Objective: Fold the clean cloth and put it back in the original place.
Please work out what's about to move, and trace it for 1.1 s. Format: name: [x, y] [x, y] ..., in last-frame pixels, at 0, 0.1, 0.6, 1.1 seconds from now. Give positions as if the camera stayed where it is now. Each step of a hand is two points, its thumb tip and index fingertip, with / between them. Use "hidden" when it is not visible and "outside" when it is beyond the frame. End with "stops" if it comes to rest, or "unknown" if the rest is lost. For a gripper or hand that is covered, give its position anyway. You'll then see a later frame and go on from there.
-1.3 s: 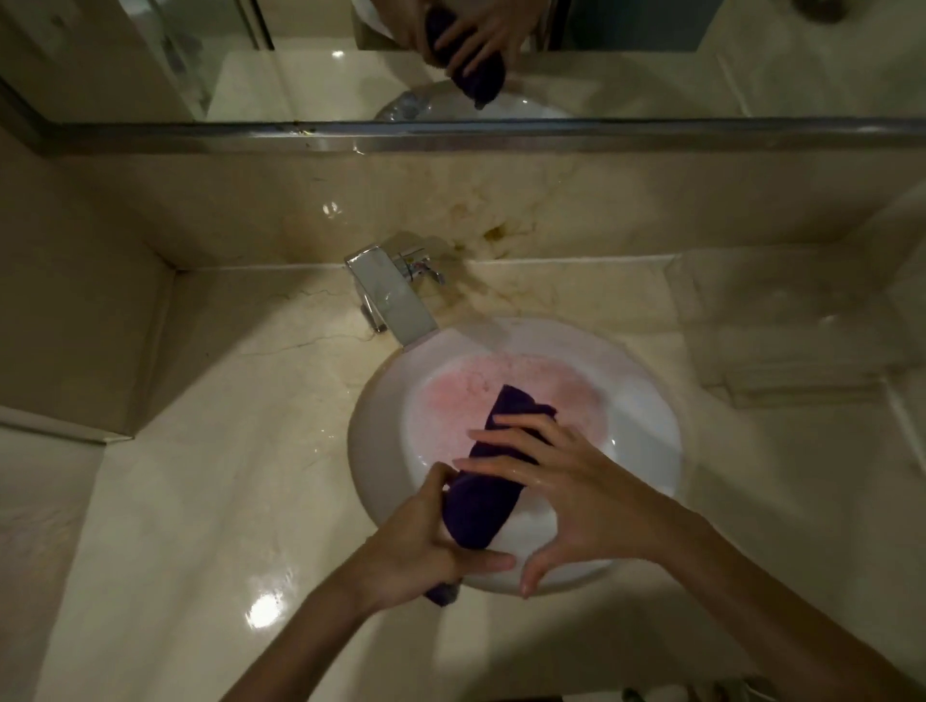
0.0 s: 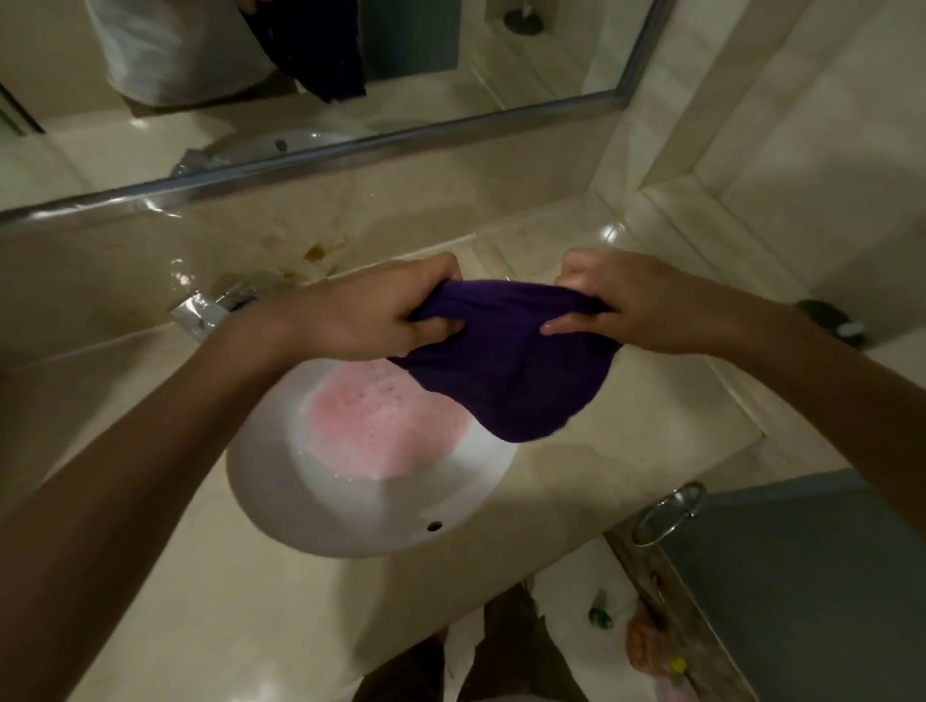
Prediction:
purple cloth: [514, 355] [556, 337] [634, 142] [584, 250]
left hand: [459, 320]/[449, 307] [500, 290]/[488, 276] [597, 140]/[602, 105] [564, 243]/[543, 216]
right hand: [542, 327]/[569, 328] [582, 299]/[591, 302] [663, 145]/[654, 126] [609, 231]/[604, 210]

